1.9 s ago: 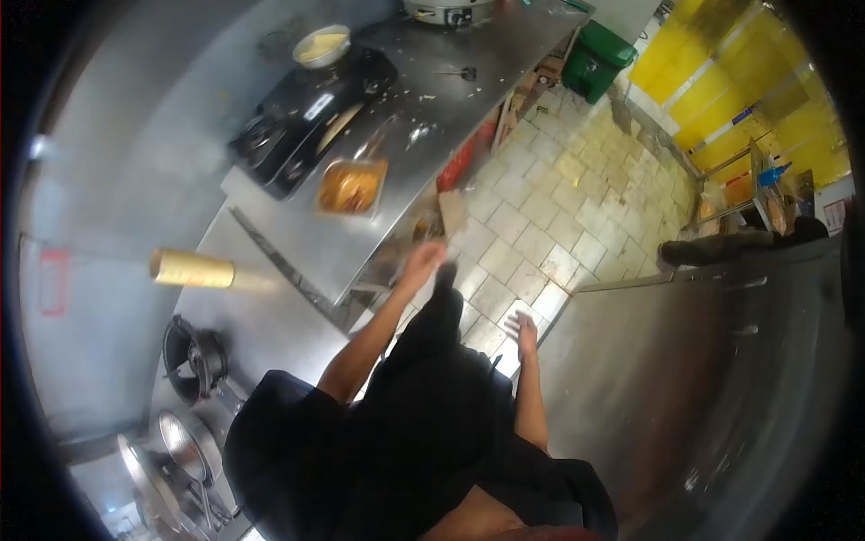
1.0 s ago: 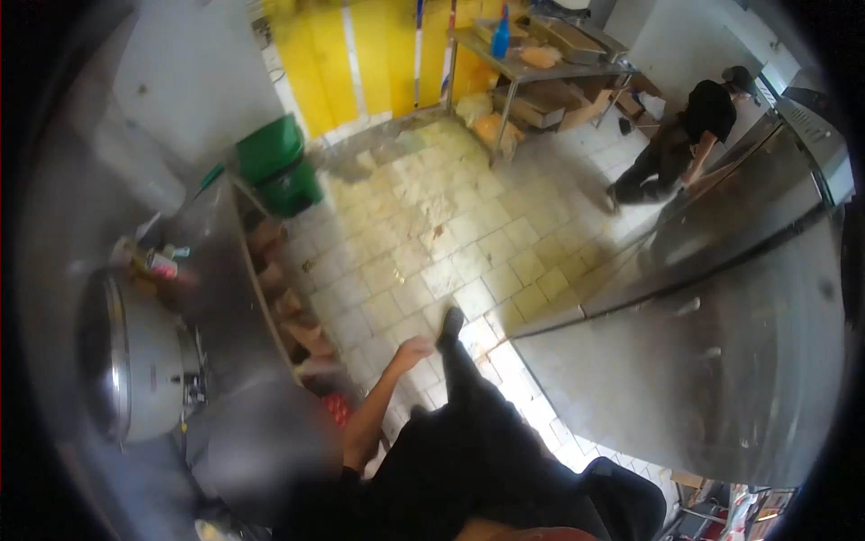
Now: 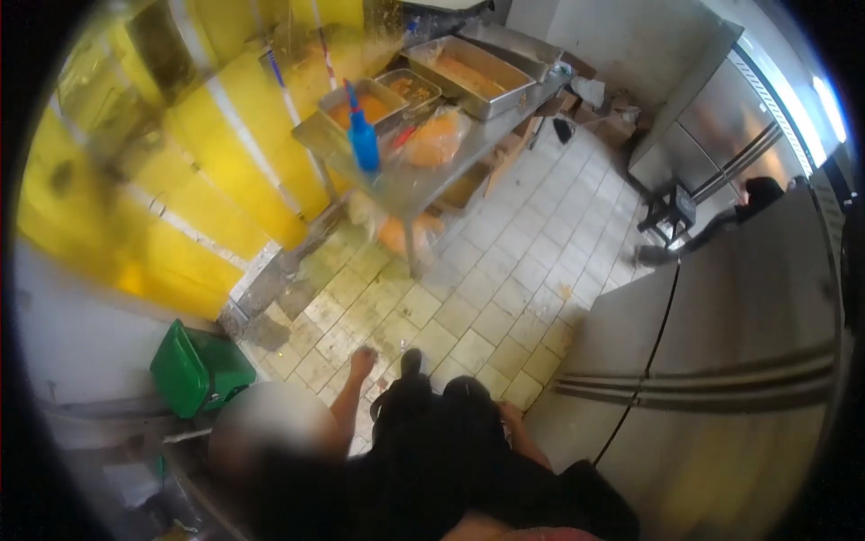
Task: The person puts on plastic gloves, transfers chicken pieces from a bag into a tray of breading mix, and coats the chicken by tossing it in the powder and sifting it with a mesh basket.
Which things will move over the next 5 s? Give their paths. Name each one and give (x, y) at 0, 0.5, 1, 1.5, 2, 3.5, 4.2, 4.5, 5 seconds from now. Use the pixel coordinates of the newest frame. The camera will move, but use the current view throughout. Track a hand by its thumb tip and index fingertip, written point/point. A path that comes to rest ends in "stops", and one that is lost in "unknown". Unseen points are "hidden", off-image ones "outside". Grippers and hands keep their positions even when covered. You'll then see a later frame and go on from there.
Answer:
clear plastic bag of orange breading mix: (434, 139) (434, 139) (430, 144) (439, 143) (437, 135) (427, 127) (415, 137) hidden hidden
left hand: (376, 351)/(375, 355) (394, 153)/(392, 164) (422, 160)/(418, 163) (441, 152)/(432, 149) (442, 121)/(438, 124) (419, 72)/(420, 76) (466, 199)/(456, 205) (562, 171)/(555, 178) (649, 157)/(644, 158)
right hand: (497, 401)/(494, 404) (544, 302)/(538, 308) (447, 107)/(444, 105) (394, 120)/(390, 119) (455, 95)/(450, 92) (470, 47)/(469, 47) (590, 161)/(591, 173) (638, 212)/(638, 215) (683, 213)/(672, 209)

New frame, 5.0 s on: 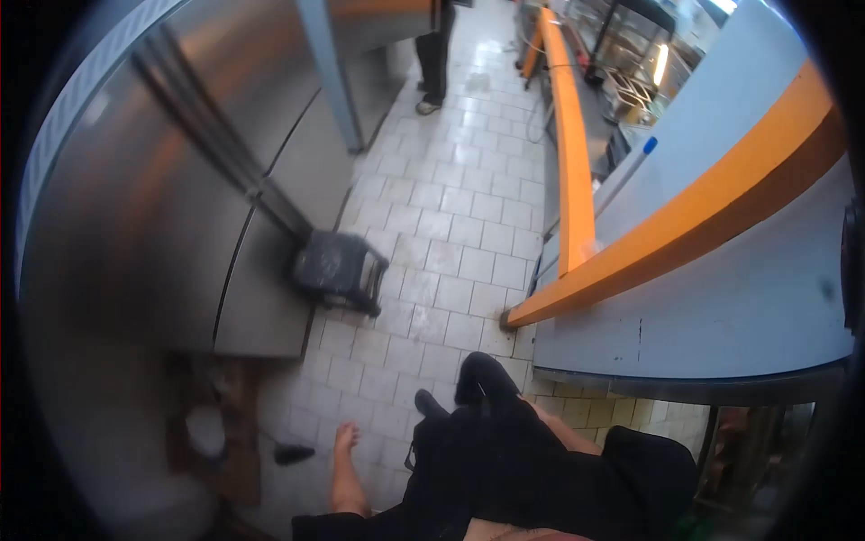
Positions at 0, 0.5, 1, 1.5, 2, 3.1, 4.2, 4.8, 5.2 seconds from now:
left hand: (353, 421)/(354, 424) (423, 247)/(422, 253) (426, 161)/(426, 167) (483, 81)/(483, 86) (485, 50)/(484, 53) outside outside outside outside
right hand: (519, 395)/(505, 407) (524, 255)/(516, 263) (539, 98)/(536, 101) (519, 54)/(519, 57) (536, 35)/(535, 37) (510, 10)/(509, 14) outside outside outside

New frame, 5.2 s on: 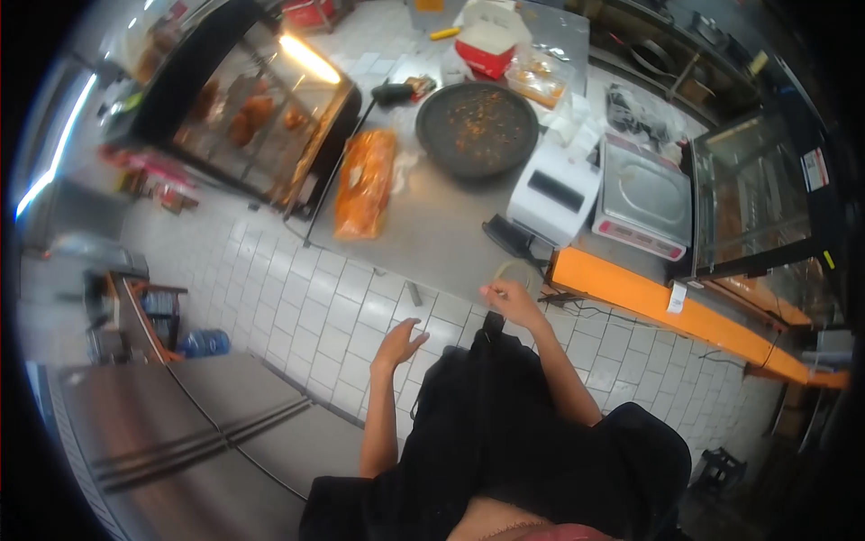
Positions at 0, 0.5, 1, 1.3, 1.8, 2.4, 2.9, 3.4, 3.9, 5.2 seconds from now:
left hand: (428, 336)/(417, 322) (462, 281)/(446, 273) (463, 283)/(451, 278) (466, 272)/(452, 274) (470, 280)/(456, 281) (464, 287)/(457, 284) (459, 285)/(455, 283) (428, 231)/(428, 232) (465, 229)/(451, 228) (438, 358)/(438, 357)
right hand: (485, 293)/(488, 298) (496, 317)/(503, 300) (510, 278)/(514, 267) (533, 223)/(543, 212) (510, 241)/(518, 233) (484, 291)/(484, 289) (472, 293)/(476, 282) (492, 298)/(496, 300) (508, 304)/(515, 309) (531, 337)/(533, 340)

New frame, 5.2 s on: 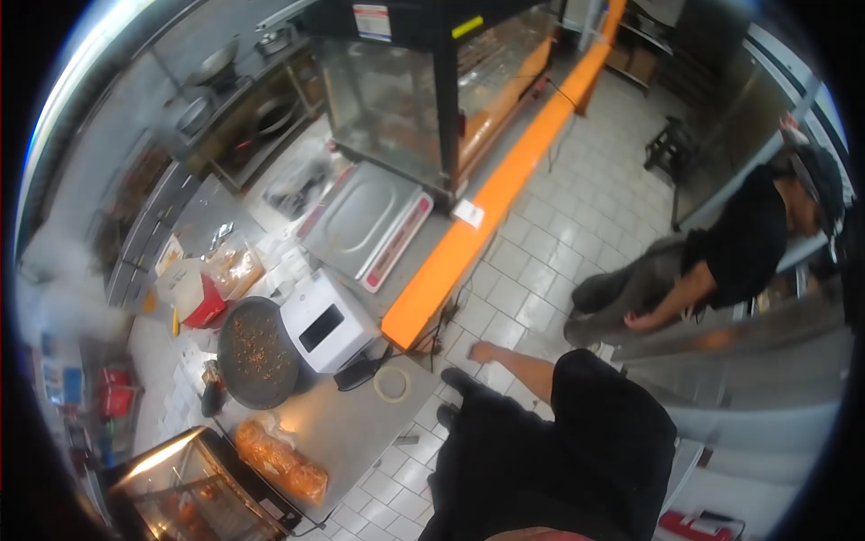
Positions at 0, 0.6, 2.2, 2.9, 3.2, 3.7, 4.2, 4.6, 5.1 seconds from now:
left hand: (446, 469)/(448, 465) (499, 353)/(500, 356) (648, 67)/(648, 71) (659, 37)/(658, 39) (662, 43)/(662, 45) (672, 38)/(670, 37) stops
right hand: (466, 362)/(471, 359) (551, 344)/(557, 350) (654, 137)/(654, 139) (672, 60)/(670, 62) (672, 46)/(671, 47) (671, 39)/(671, 41) (686, 36)/(687, 37) (687, 40)/(687, 40) (676, 35)/(676, 35)

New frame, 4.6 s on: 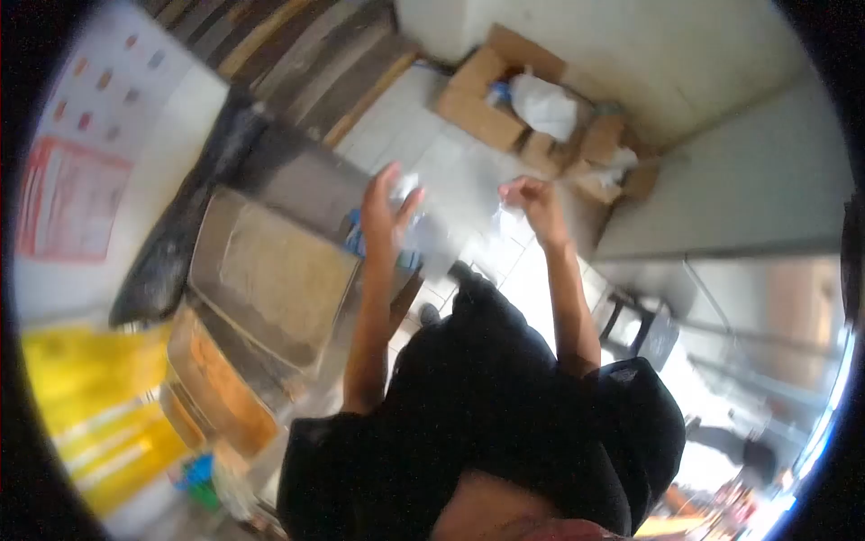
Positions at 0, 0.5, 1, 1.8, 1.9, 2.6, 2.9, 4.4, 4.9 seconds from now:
left hand: (422, 195)/(415, 188) (560, 346)/(555, 344) (629, 393)/(634, 387) (664, 369)/(663, 365) (672, 354)/(674, 355) (551, 261)/(550, 245) (457, 269)/(441, 256) (396, 218)/(364, 230) (393, 216)/(358, 228)
right hand: (505, 193)/(504, 198) (566, 363)/(569, 369) (651, 390)/(652, 391) (663, 415)/(668, 411) (652, 402)/(658, 402) (569, 348)/(575, 337) (497, 320)/(501, 317) (339, 229)/(337, 228) (346, 231)/(345, 225)

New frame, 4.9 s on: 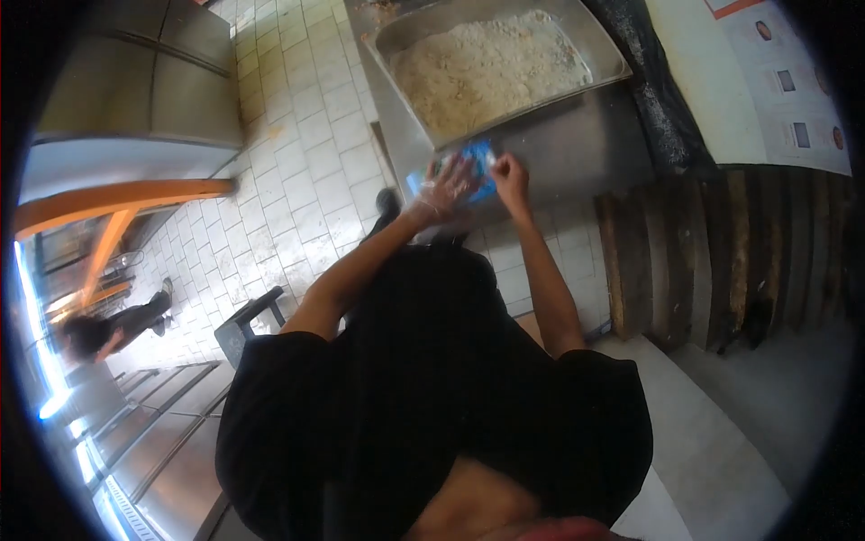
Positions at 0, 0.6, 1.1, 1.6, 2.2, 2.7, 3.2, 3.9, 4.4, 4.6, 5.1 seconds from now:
blue packet of disposable gloves: (456, 176) (456, 177) (457, 176) (465, 171) (442, 190) stops
left hand: (470, 216)/(483, 176) (470, 215)/(482, 175) (470, 210)/(480, 170) (499, 211)/(485, 159) (328, 163)/(331, 154) (180, 237)/(174, 225) (182, 265)/(182, 260) (168, 239)/(172, 247) (169, 225)/(168, 225) (190, 210)/(186, 206) (220, 104)/(217, 91)
right hand: (490, 163)/(497, 166) (490, 163)/(494, 162) (495, 157)/(496, 160) (555, 150)/(550, 148) (377, 188)/(376, 122) (225, 214)/(232, 209) (184, 258)/(192, 249) (167, 229)/(171, 222) (182, 210)/(188, 198) (194, 164)/(197, 160) (224, 49)/(218, 53)

